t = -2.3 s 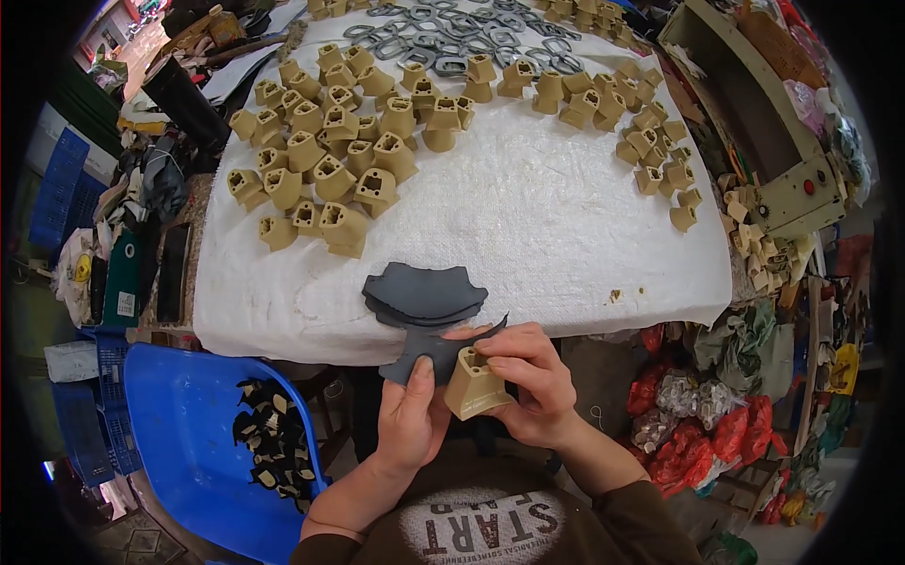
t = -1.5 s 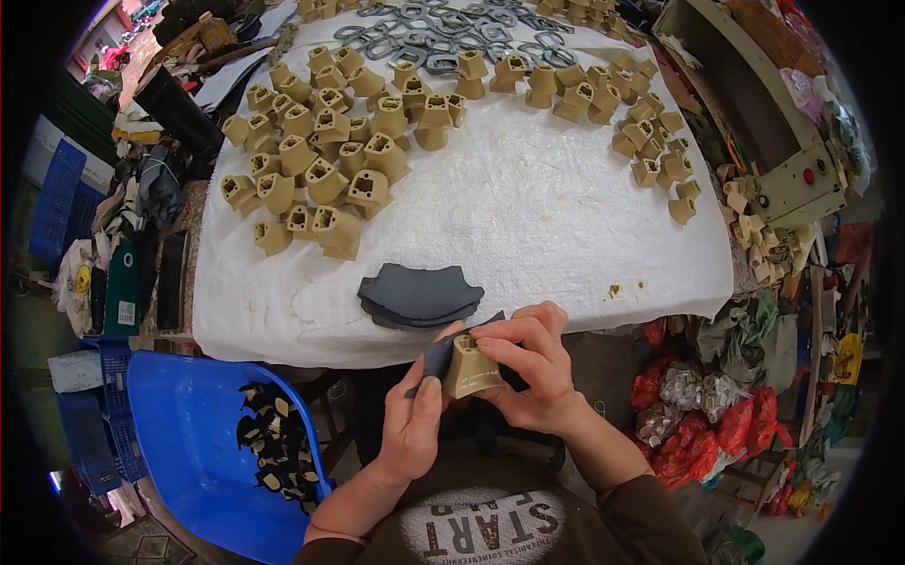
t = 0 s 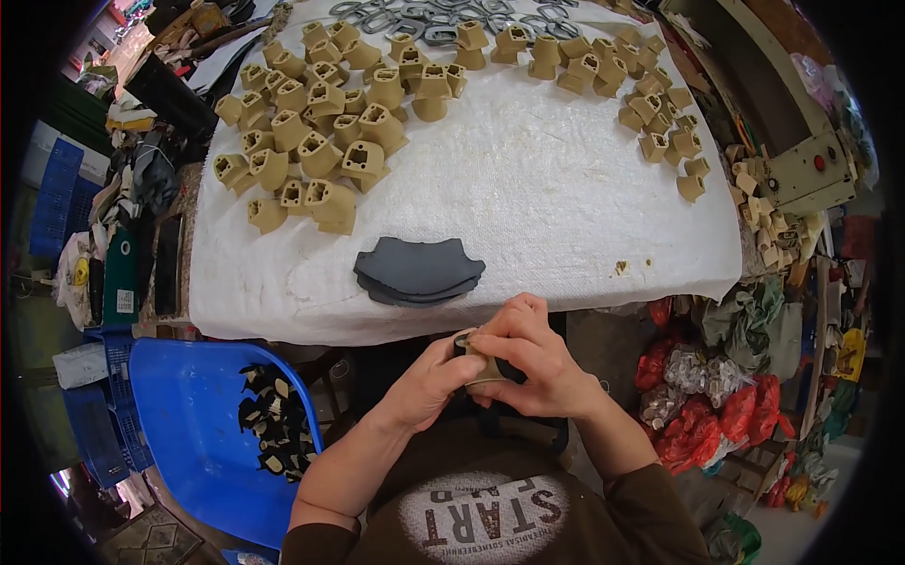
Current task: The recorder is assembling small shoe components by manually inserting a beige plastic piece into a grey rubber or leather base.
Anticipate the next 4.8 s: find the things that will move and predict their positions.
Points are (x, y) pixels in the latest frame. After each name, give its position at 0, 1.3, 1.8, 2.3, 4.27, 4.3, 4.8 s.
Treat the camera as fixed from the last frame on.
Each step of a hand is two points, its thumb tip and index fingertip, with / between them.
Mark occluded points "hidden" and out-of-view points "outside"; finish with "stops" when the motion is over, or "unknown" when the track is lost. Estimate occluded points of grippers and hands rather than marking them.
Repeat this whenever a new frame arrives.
beige plastic heel block: (478, 362) (436, 346) (455, 355) (448, 343) (489, 355) (490, 353) (471, 352)
grey leather heel cover: (495, 367) (458, 324) (478, 347) (478, 350) (468, 354) (469, 352) (462, 346)
left hand: (478, 358)/(501, 344) (453, 364)/(455, 323) (466, 365)/(459, 346) (452, 357)/(450, 326) (474, 352)/(499, 327) (465, 347)/(494, 319) (469, 351)/(479, 327)
right hand: (478, 393)/(475, 349) (486, 438)/(489, 352) (487, 357)/(491, 358) (486, 379)/(469, 345) (486, 389)/(470, 335) (484, 388)/(472, 333) (478, 370)/(457, 330)

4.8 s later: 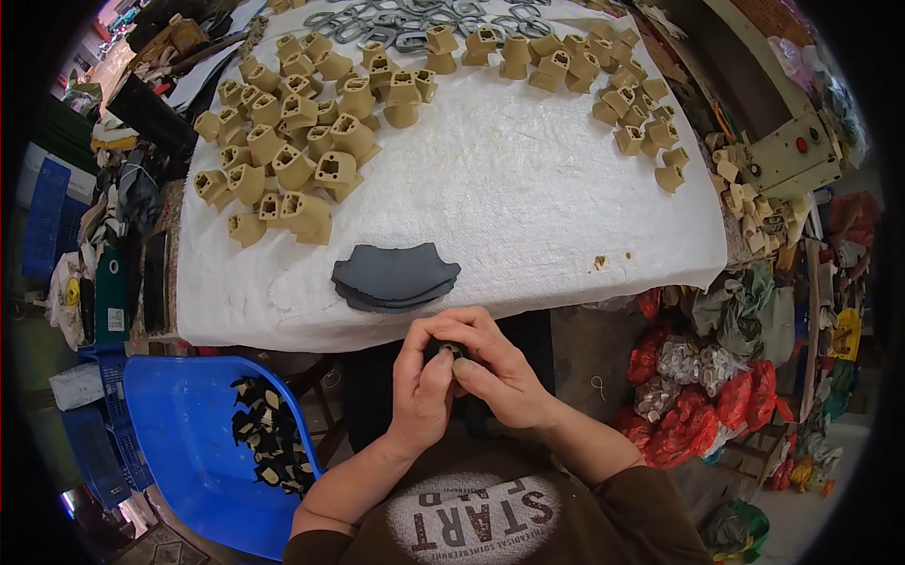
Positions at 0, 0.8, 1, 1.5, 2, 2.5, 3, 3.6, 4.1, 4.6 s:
beige plastic heel block: (448, 355) (454, 352) (436, 344) (417, 348) (456, 334) (471, 373) (464, 361) (363, 366) hidden hidden
grey leather heel cover: (438, 349) (445, 341) (428, 327) (424, 342) (442, 322) (475, 351) (460, 342) (356, 350) hidden hidden
left hand: (446, 353)/(455, 329) (454, 372)/(463, 317) (419, 342)/(444, 295) (457, 356)/(401, 294) (447, 356)/(433, 304) (460, 378)/(470, 326) (454, 362)/(467, 331) (344, 364)/(351, 336) (270, 428)/(243, 417) (303, 348)/(298, 329)
right hand: (456, 372)/(432, 333) (472, 338)/(442, 324) (544, 418)/(516, 407) (535, 427)/(530, 395) (468, 344)/(455, 304) (480, 321)/(469, 326) (483, 355)/(439, 336) (446, 340)/(433, 316) (430, 289)/(425, 269) (408, 272)/(410, 266)

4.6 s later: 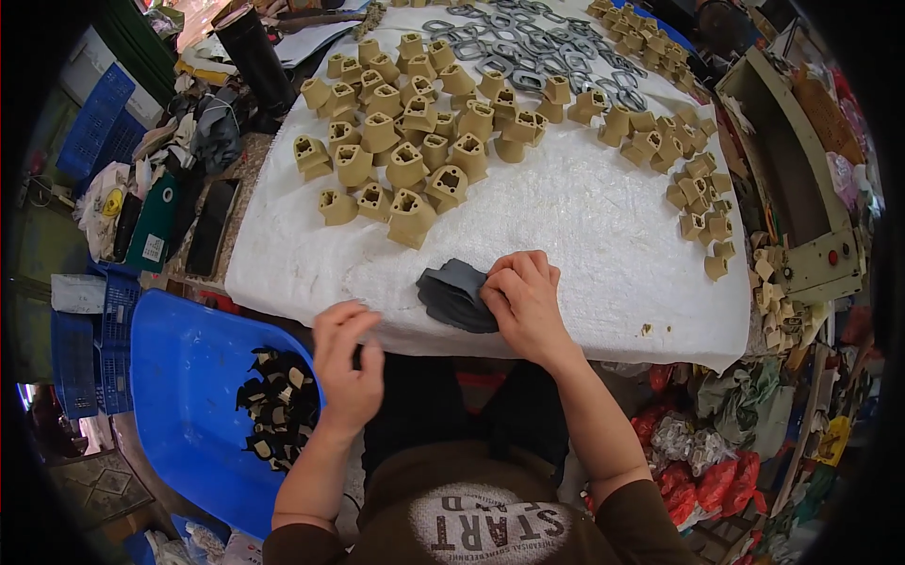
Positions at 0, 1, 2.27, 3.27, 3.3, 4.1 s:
grey leather heel cover: (464, 280) (454, 304) (417, 299) (413, 299) (420, 301) (453, 319)
beige plastic heel block: hidden hidden (602, 168) (584, 228) (591, 227) (594, 287)
beige plastic heel block: (511, 148) (511, 148) (569, 179) (553, 246) stops
beige plastic heel block: hidden hidden (587, 165) (573, 218) (578, 216) (587, 235)
left hand: (370, 339)/(373, 319) (478, 325)/(480, 301) (412, 317)/(434, 299) (401, 319)/(432, 304) (406, 319)/(439, 306) (438, 335)/(474, 325)
right hand: (488, 295)/(492, 290) (492, 316)/(493, 303) (557, 172)/(588, 157) (563, 245)/(576, 211) (568, 241)/(581, 210) (574, 305)/(609, 271)

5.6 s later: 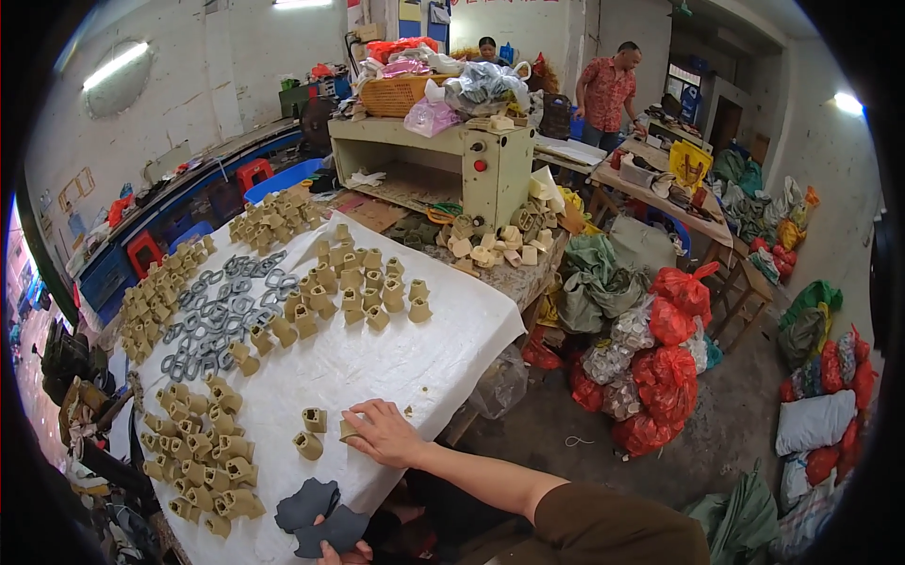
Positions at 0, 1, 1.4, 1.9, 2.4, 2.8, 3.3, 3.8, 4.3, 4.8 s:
grey leather heel cover: (332, 533) (362, 528) (343, 521) (331, 523) (325, 533) (332, 534) (340, 528) (382, 511) (388, 520) (385, 508)
beige plastic heel block: (349, 428) (358, 429) (368, 420) (352, 521) (350, 528) (356, 525) (356, 521) (365, 518) (375, 528) (371, 515)
left hand: (321, 540)/(330, 526) (354, 538)/(356, 513) (329, 535)/(336, 509) (325, 533)/(328, 504) (326, 536)/(335, 506) (333, 541)/(337, 513) (340, 537)/(341, 513) (337, 536)/(347, 510) (366, 528)/(391, 519) (369, 538)/(365, 531)
right hand: (352, 441)/(347, 413) (363, 438)/(356, 411) (373, 430)/(362, 403) (367, 539)/(338, 503) (363, 541)/(340, 513) (368, 535)/(339, 509) (376, 530)/(345, 511) (382, 530)/(356, 510) (388, 545)/(358, 521) (379, 535)/(359, 507)

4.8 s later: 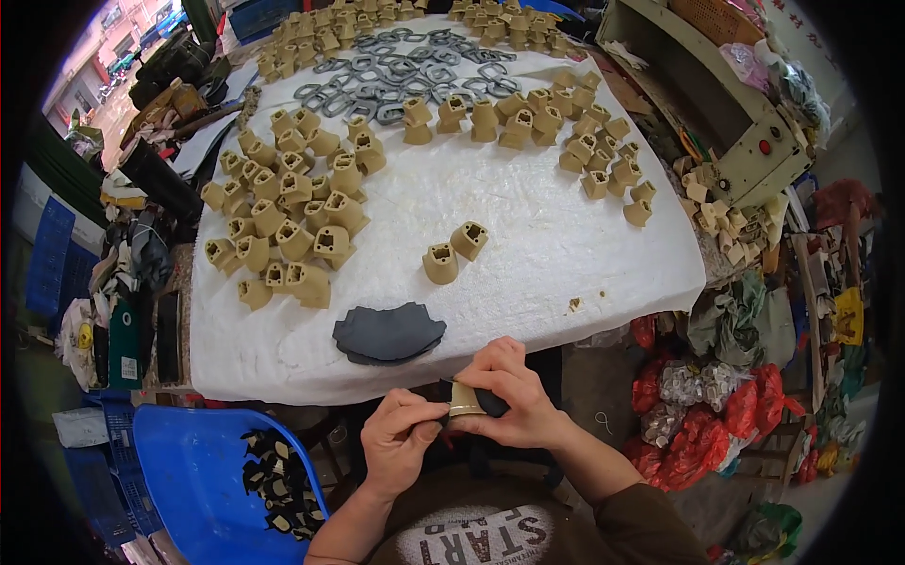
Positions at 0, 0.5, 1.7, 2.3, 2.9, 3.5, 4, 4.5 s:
grey leather heel cover: (489, 403) (487, 413) (430, 417) (467, 412) (463, 402) (466, 411) (454, 419) (439, 406)
beige plastic heel block: (465, 400) (464, 414) (435, 402) (453, 412) (446, 407) (456, 408) (466, 420) (449, 412)
left hand: (444, 425)/(441, 411) (460, 439)/(451, 422) (452, 410)/(439, 391) (438, 418)/(456, 369) (424, 395)/(460, 369) (437, 388)/(479, 394) (460, 427)/(476, 395) (442, 411)/(454, 383)
right hand: (455, 425)/(462, 385) (459, 436)/(458, 397) (461, 404)/(459, 397) (482, 420)/(464, 376) (480, 399)/(463, 367) (471, 420)/(466, 406) (471, 441)/(443, 401) (456, 424)/(427, 389)

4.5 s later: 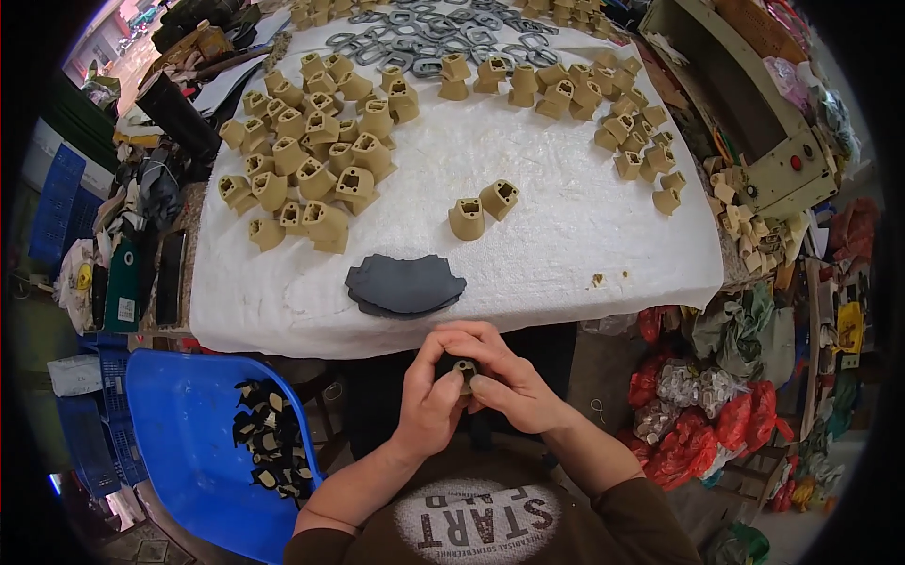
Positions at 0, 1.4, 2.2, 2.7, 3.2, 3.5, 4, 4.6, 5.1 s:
grey leather heel cover: (454, 369) (464, 354) (449, 361) (445, 371) (461, 388) (467, 427) (463, 377) (378, 353) hidden
beige plastic heel block: (464, 376) (468, 373) (446, 364) (438, 357) (449, 380) (472, 409) (468, 393) (381, 373) hidden
left hand: (457, 374)/(471, 346) (448, 360)/(463, 334) (473, 359)/(444, 308) (444, 356)/(445, 309) (446, 373)/(447, 330) (463, 406)/(475, 365) (470, 382)/(486, 355) (341, 361)/(371, 341) (275, 424)/(251, 411)
right hand: (471, 390)/(444, 348) (489, 364)/(462, 341) (465, 375)/(476, 320) (458, 367)/(445, 317) (481, 356)/(466, 336) (463, 382)/(466, 400) (483, 365)/(454, 366) (467, 342)/(457, 321) (439, 309)/(437, 292)

